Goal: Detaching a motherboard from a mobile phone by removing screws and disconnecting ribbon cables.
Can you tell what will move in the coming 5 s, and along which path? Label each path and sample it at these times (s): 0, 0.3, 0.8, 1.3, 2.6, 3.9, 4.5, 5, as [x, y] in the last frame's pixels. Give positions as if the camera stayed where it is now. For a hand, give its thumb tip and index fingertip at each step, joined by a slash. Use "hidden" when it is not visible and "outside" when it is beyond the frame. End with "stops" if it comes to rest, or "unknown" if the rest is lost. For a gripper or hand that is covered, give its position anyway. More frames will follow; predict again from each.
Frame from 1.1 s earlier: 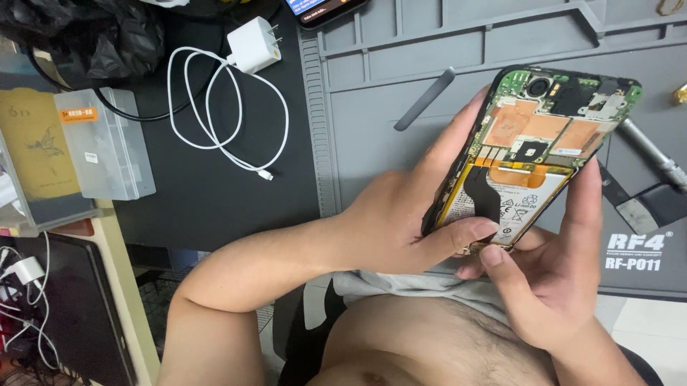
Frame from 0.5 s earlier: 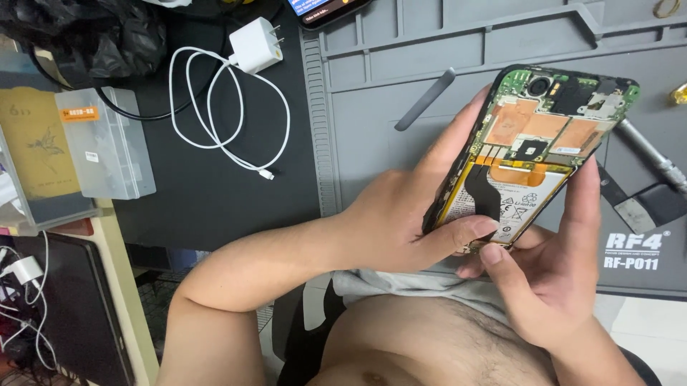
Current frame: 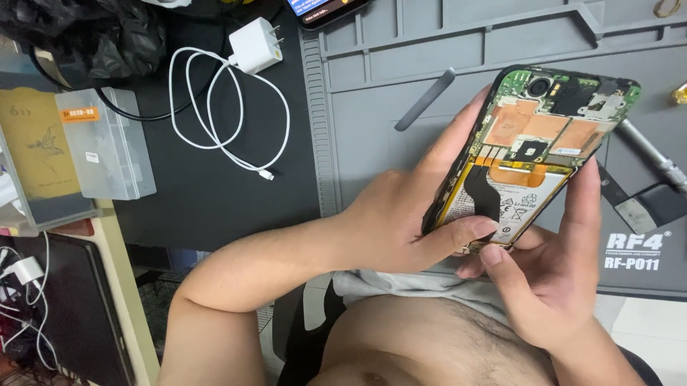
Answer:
opened smartphone with exposed battery and motherboard: [526, 160] [526, 160] [525, 159] [526, 159] [504, 158] [430, 88] [416, 88] [395, 83]
flat black pry tool with metal blade: [622, 200] [622, 200] [622, 200] [622, 200] [622, 200] [625, 189] [600, 205] [602, 205]
left hand: [489, 223]/[477, 94] [489, 223]/[477, 95] [487, 220]/[476, 96] [485, 221]/[477, 97] [481, 206]/[456, 94] [410, 119]/[405, 52] [390, 115]/[380, 48] [366, 109]/[383, 57]
right hand: [491, 249]/[590, 164] [491, 249]/[590, 165] [491, 249]/[590, 164] [490, 248]/[589, 163] [486, 249]/[574, 173] [615, 187]/[634, 171] [592, 207]/[599, 188] [602, 217]/[598, 193]

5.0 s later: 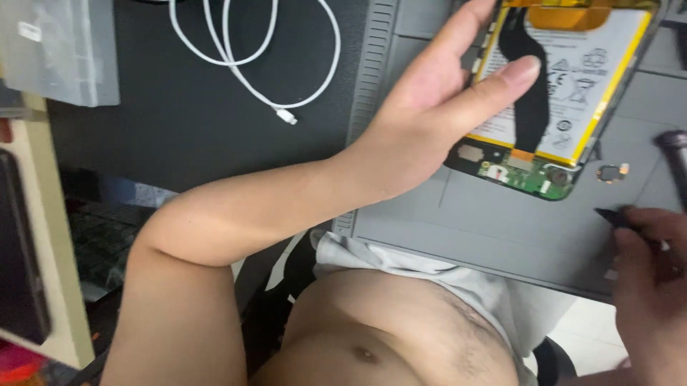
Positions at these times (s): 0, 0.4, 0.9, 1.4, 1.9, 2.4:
opened smartphone with exposed battery and motherboard: [569, 43] [584, 42] [572, 53] [608, 100] [565, 214] [547, 225]
flat black pry tool with metal blade: [631, 225] [684, 154] outside outside outside [672, 259]
left hand: [527, 66]/[548, 4] [549, 68]/outside [553, 71]/[558, 3] [592, 124]/[591, 36] [548, 213]/[577, 185] [540, 220]/[556, 208]
right hand: [629, 236]/[633, 214] [677, 162]/[685, 157] outside outside outside [685, 272]/outside

